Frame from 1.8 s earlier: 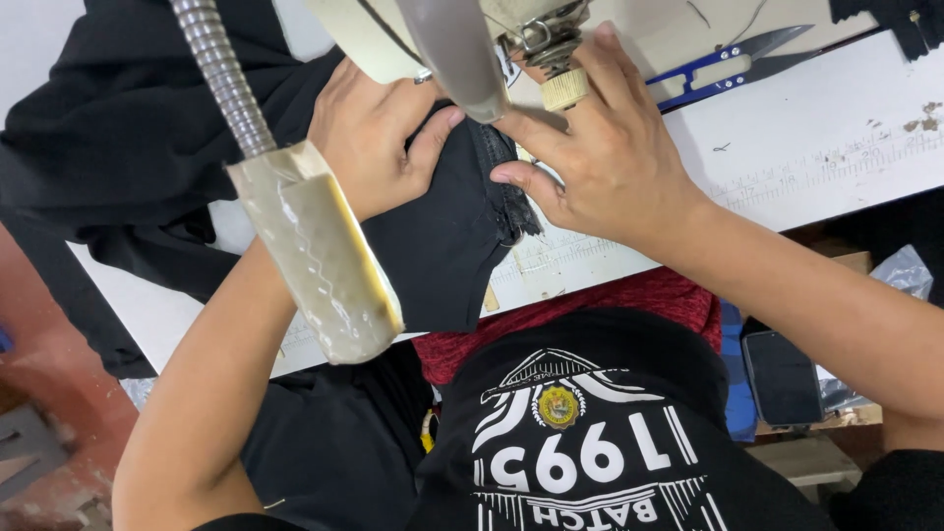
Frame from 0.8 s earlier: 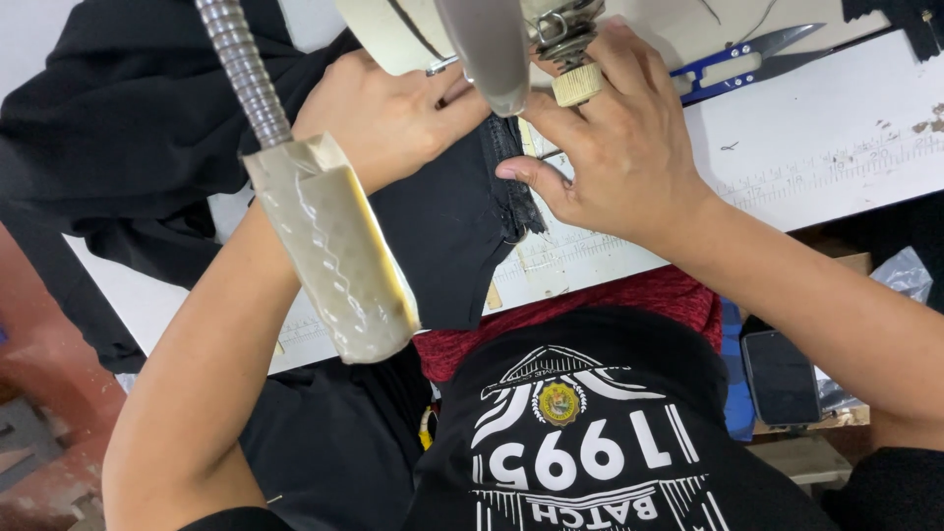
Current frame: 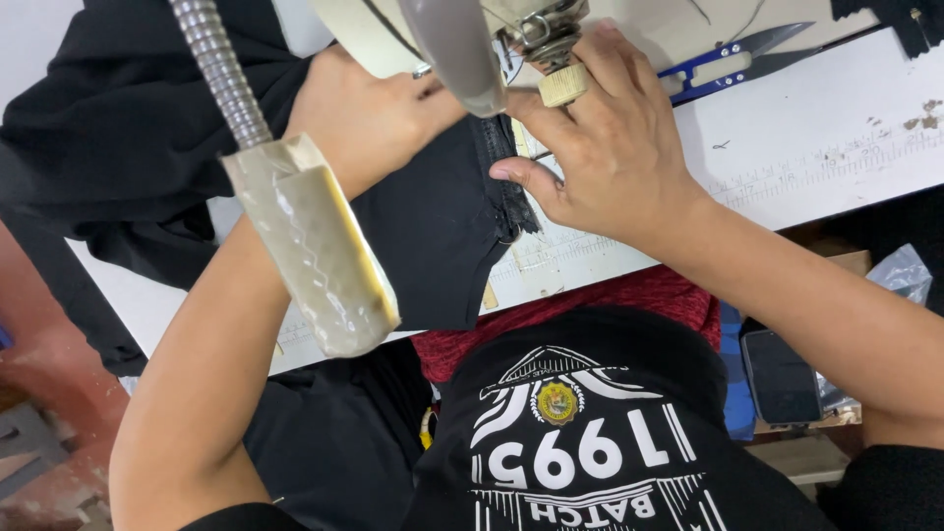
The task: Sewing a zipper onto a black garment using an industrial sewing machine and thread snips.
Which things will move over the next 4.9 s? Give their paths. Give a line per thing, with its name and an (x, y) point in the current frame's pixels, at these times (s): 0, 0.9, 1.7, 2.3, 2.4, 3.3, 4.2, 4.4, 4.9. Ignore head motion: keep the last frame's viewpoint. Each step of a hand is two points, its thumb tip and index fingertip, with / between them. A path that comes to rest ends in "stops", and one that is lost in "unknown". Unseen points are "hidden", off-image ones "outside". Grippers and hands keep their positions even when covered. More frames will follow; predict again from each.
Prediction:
black garment with zipper: (204, 125) (216, 132) (198, 126) (223, 138) (226, 140) (216, 126) (222, 132) (218, 120) (220, 123)
left hand: (431, 56)/(462, 73) (435, 68)/(477, 72) (425, 87)/(451, 87) (418, 97)/(479, 70) (420, 96)/(479, 71) (417, 106)/(461, 85) (440, 101)/(461, 89) (417, 106)/(450, 91) (425, 97)/(454, 87)
right hand: (487, 167)/(503, 90) (486, 165)/(501, 92) (487, 165)/(507, 94) (485, 168)/(509, 101) (484, 169)/(515, 107) (481, 173)/(491, 104) (487, 146)/(507, 122) (489, 136)/(489, 110) (503, 147)/(505, 121)

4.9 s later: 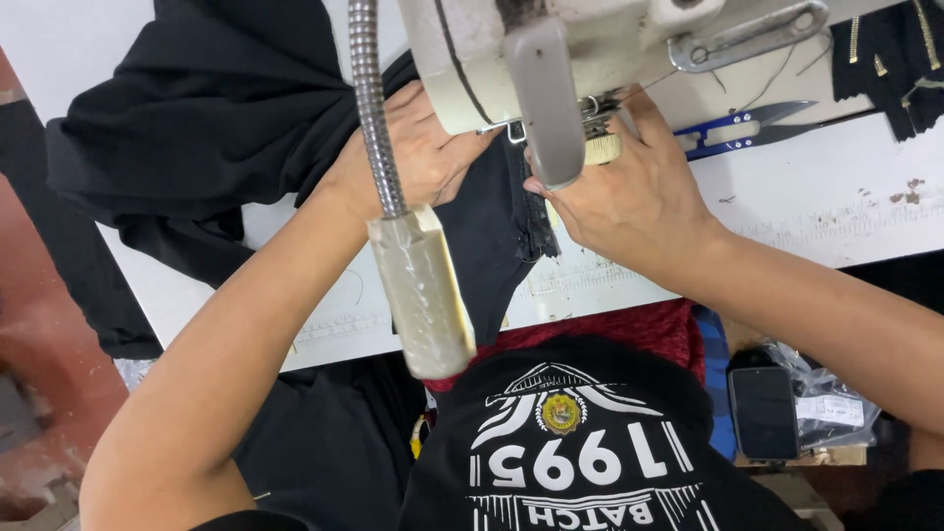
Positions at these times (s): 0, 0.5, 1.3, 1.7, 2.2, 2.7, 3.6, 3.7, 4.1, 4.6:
black garment with zipper: (280, 136) (282, 144) (286, 162) (287, 164) (289, 159) (290, 154) (288, 144) (289, 147) (292, 147) (289, 139)
left hand: (468, 128)/(497, 123) (479, 153)/(509, 131) (496, 190)/(503, 185) (519, 216)/(510, 205) (488, 140)/(497, 132) (515, 130)/(491, 136) (473, 126)/(511, 129) (478, 132)/(513, 131) (485, 133)/(527, 125) (484, 139)/(517, 124)
right hand: (534, 180)/(539, 156) (526, 163)/(540, 116) (536, 160)/(530, 142) (531, 157)/(524, 172) (541, 173)/(533, 181) (552, 175)/(531, 180) (550, 172)/(538, 185) (549, 173)/(540, 186) (557, 193)/(548, 194) (527, 181)/(556, 159)

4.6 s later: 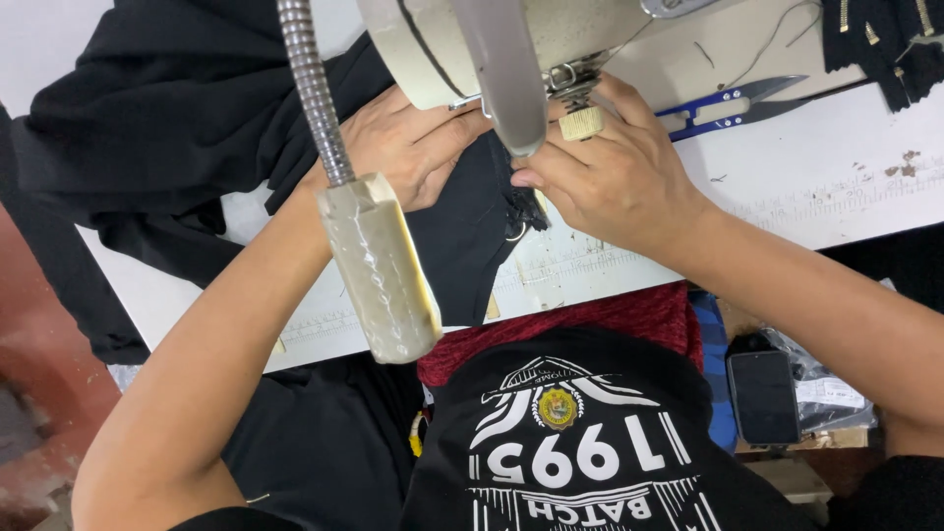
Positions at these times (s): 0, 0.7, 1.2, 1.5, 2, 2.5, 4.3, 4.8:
black garment with zipper: (258, 130) (256, 122) (253, 119) (255, 120) (255, 115) (255, 115) (240, 96) (214, 136)
left hand: (462, 126)/(495, 109) (447, 127)/(480, 116) (436, 109)/(444, 124) (443, 116)/(487, 106) (423, 101)/(478, 91) (435, 123)/(481, 108) (438, 101)/(472, 61) (343, 119)/(383, 75)
right hand: (507, 168)/(536, 144) (541, 152)/(525, 140) (539, 125)/(522, 84) (520, 127)/(507, 108) (543, 111)/(535, 101) (551, 134)/(520, 121) unknown

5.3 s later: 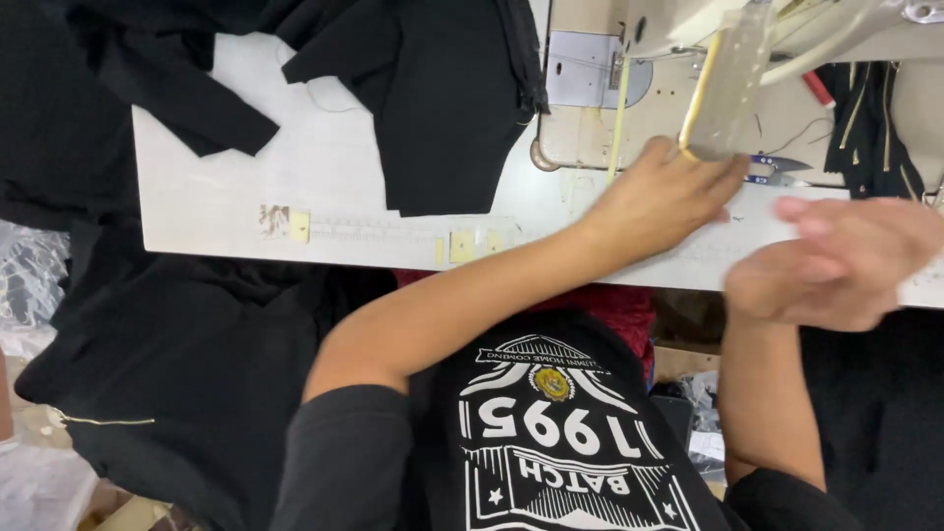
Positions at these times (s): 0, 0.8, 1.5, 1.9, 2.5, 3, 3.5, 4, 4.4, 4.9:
black garment with zipper: (361, 52) (307, 9) (322, 21) (335, 29) (341, 127) (362, 132) (360, 135) (381, 152) (362, 165) (509, 177)
blue thread snips: (758, 168) (467, 29) hidden hidden (508, 149) (572, 148) (529, 174) (644, 265) (722, 240) outside
left hand: (725, 207)/(744, 166) (421, 7)/(430, 27) (530, 36)/(516, 29) unknown
right hand: (854, 256)/(826, 229) (515, 123)/(518, 75) (516, 130)/(515, 87) (511, 163)/(510, 132) (582, 135)/(573, 139) (645, 141)/(624, 120) (543, 191)/(540, 163) (576, 208)/(590, 170) (560, 199)/(558, 159) (567, 350)/(569, 336)

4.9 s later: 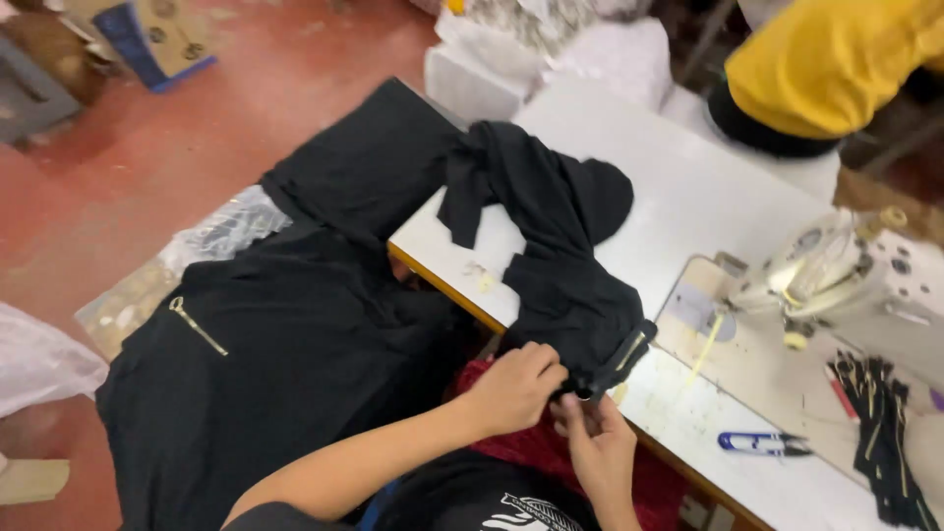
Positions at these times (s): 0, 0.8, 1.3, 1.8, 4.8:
black garment with zipper: (553, 243) (586, 133) (525, 212) (489, 258) (488, 270)
right hand: (570, 395)/(570, 391) (802, 81)/(773, 96) unknown

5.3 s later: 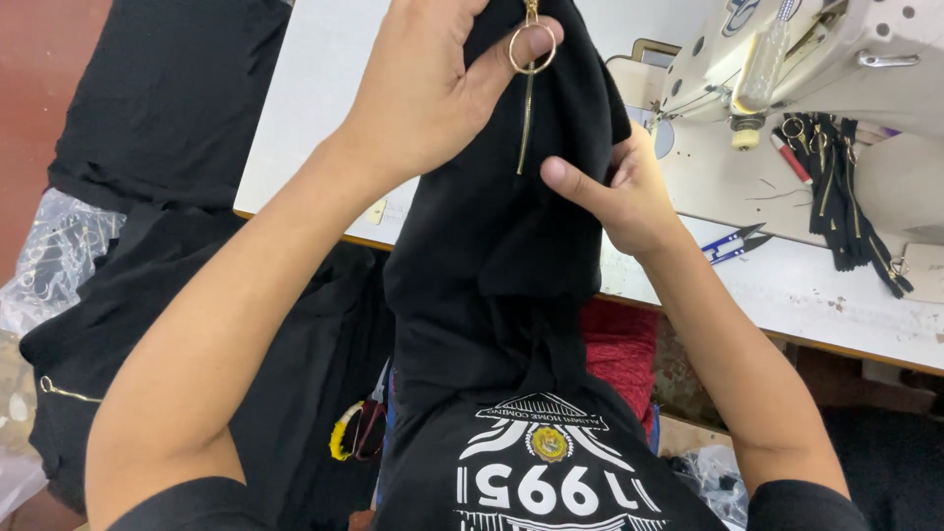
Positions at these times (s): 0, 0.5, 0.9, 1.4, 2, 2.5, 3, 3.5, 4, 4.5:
black garment with zipper: (494, 221) (502, 274) (504, 270) (498, 259) (524, 220) (532, 220) (528, 222) (524, 213) (519, 215) (514, 214)
left hand: (551, 15)/(532, 19) (534, 312)/(515, 295) (517, 293)/(523, 294) (513, 152)/(496, 138) (506, 200)/(523, 173) (517, 215)/(531, 162) (465, 153)/(456, 142) (478, 115)/(469, 118) (472, 121)/(459, 127) (428, 134)/(398, 117)
right hand: (544, 164)/(542, 114) (542, 226)/(550, 221) (534, 249)/(545, 245) (519, 231)/(524, 227) (586, 185)/(630, 150) (541, 272)/(544, 187) (579, 158)/(592, 160) (583, 166)/(583, 191) (629, 136)/(623, 131) (503, 236)/(531, 147)

